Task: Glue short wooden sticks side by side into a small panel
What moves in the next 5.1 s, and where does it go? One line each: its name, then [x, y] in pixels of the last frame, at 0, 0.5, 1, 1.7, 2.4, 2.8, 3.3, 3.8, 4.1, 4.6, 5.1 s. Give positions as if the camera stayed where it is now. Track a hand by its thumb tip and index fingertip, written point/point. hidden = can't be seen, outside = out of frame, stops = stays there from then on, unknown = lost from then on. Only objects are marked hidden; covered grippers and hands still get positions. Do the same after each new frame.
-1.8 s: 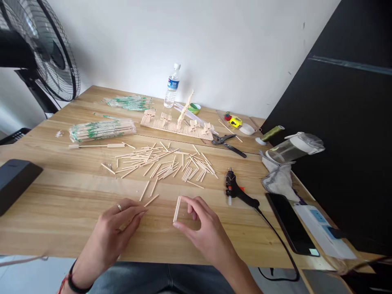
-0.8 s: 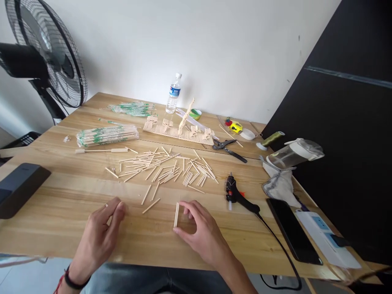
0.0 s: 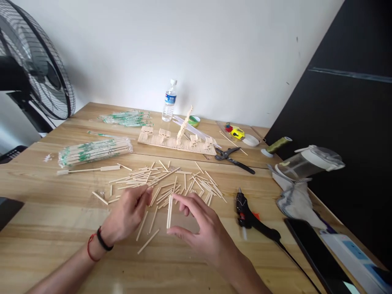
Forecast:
small panel of glued wooden sticks: [170, 212] [159, 208] [168, 217] [175, 219] [174, 213] [171, 208] [173, 208] [175, 202] [187, 191] [177, 199] [173, 205]
left hand: [152, 189]/[146, 208] [168, 213]/[164, 219] [173, 224]/[171, 232] [167, 225]/[168, 224] [165, 217]/[165, 219] [161, 210]/[164, 213] [162, 210]/[165, 210] [155, 204]/[162, 208] [146, 188]/[142, 205] [153, 198]/[151, 214] [154, 198]/[159, 206]
right hand: [166, 229]/[170, 196] [158, 223]/[160, 193] [166, 217]/[166, 210] [178, 219]/[177, 218] [181, 211]/[180, 205] [181, 207]/[182, 206] [183, 207]/[183, 207] [188, 201]/[187, 202] [197, 193]/[197, 192] [188, 197]/[188, 199] [183, 202]/[182, 203]

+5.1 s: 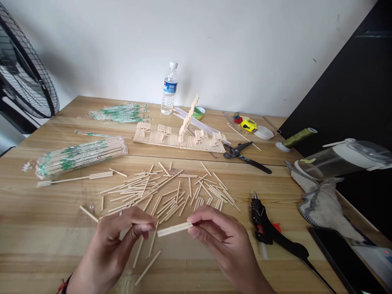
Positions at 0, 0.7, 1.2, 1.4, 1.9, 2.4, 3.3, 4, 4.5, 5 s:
small panel of glued wooden sticks: [175, 229] [172, 236] [173, 234] [175, 240] [176, 240] [183, 232] [175, 236] [170, 234] [170, 229] [167, 225]
left hand: [151, 222]/[158, 231] [156, 238]/[168, 245] [158, 238]/[166, 239] [157, 241]/[174, 242] [159, 238]/[155, 250] [152, 233]/[147, 243] [163, 234]/[154, 254] [160, 235]/[148, 261] [156, 232]/[146, 259] [154, 227]/[141, 254]
right hand: [189, 226]/[187, 225] [184, 237]/[183, 234] [190, 237]/[190, 234] [187, 239]/[189, 237] [189, 245]/[196, 243] [197, 236]/[203, 235] [191, 237]/[193, 239] [180, 226]/[183, 232] [194, 212]/[192, 220] [204, 209]/[202, 234]

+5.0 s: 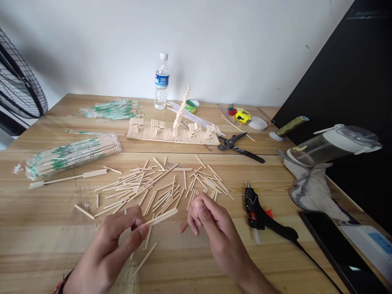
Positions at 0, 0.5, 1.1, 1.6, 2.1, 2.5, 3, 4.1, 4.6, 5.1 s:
small panel of glued wooden sticks: [161, 218] [165, 223] [165, 231] [163, 217] [171, 223] [169, 218] [171, 223] [174, 237] [172, 242] [169, 231]
left hand: [148, 220]/[136, 247] [150, 224]/[141, 248] [149, 229]/[137, 252] [152, 222]/[153, 246] [158, 227]/[163, 244] [158, 225]/[164, 240] [161, 227]/[170, 238] [161, 238]/[164, 261] [160, 236]/[154, 262] [154, 225]/[155, 251]
right hand: [196, 200]/[195, 224] [182, 215]/[178, 214] [182, 225]/[187, 237] [184, 214]/[183, 224] [162, 233]/[160, 237] [171, 227]/[168, 242] [159, 235]/[158, 235] [183, 214]/[184, 228] [163, 243]/[164, 245] [180, 211]/[183, 222]

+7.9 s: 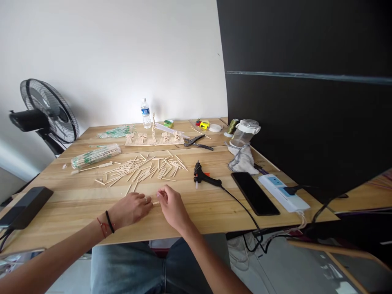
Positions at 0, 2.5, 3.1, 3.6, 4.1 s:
single short wooden stick: [132, 196] [132, 196] [135, 196] [156, 195] [160, 201]
black hot glue gun: [203, 176] [204, 175] [201, 187] [189, 188] [178, 183]

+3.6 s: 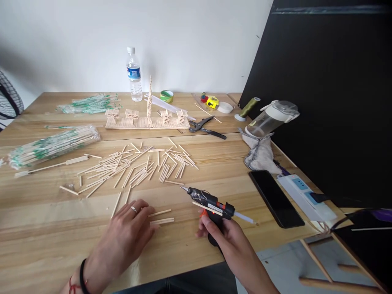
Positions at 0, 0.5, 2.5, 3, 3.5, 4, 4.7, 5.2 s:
black hot glue gun: [211, 207] [195, 201] [199, 199] [196, 206] [187, 186] [197, 187] [182, 204] [178, 209]
left hand: [155, 219]/[159, 216] [155, 217]/[160, 223] [116, 219]/[117, 228] unknown
right hand: [204, 213]/[197, 212] [191, 205]/[186, 212] [192, 204]/[186, 204] [190, 210]/[188, 220] [180, 194]/[187, 204] [188, 192]/[192, 199] [179, 213]/[195, 220] [175, 218]/[190, 224]

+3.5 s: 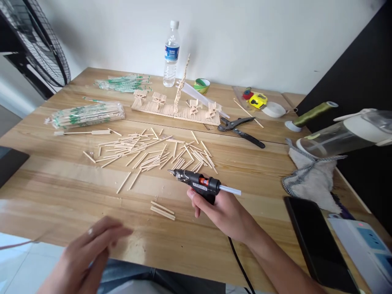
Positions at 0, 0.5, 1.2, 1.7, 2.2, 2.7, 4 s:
black hot glue gun: [198, 185] [207, 189] [189, 207] [187, 210] [187, 211] [189, 213] [196, 213]
right hand: [187, 190]/[193, 202] [196, 191]/[199, 200] [181, 209]/[196, 222] [175, 212]/[189, 224] [175, 214]/[189, 224] [176, 215]/[190, 226] [185, 215]/[197, 228]

